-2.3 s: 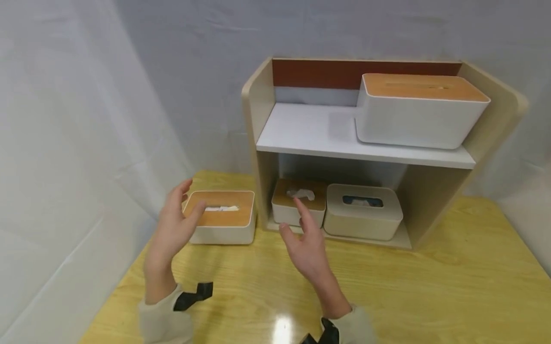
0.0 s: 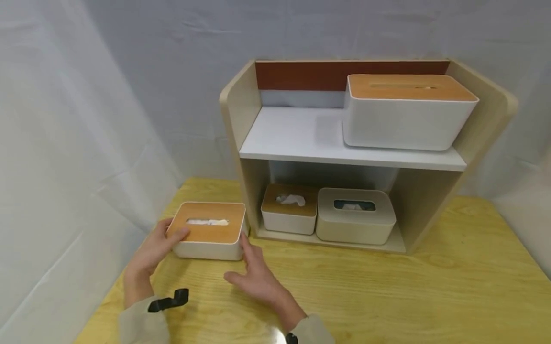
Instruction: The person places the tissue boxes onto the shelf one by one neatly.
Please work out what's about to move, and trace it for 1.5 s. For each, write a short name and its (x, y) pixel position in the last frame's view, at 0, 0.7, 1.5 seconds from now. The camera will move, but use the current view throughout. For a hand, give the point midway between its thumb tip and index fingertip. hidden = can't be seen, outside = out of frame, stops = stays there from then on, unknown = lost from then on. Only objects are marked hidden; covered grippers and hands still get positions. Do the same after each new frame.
left hand: (177, 221) (179, 234) unknown

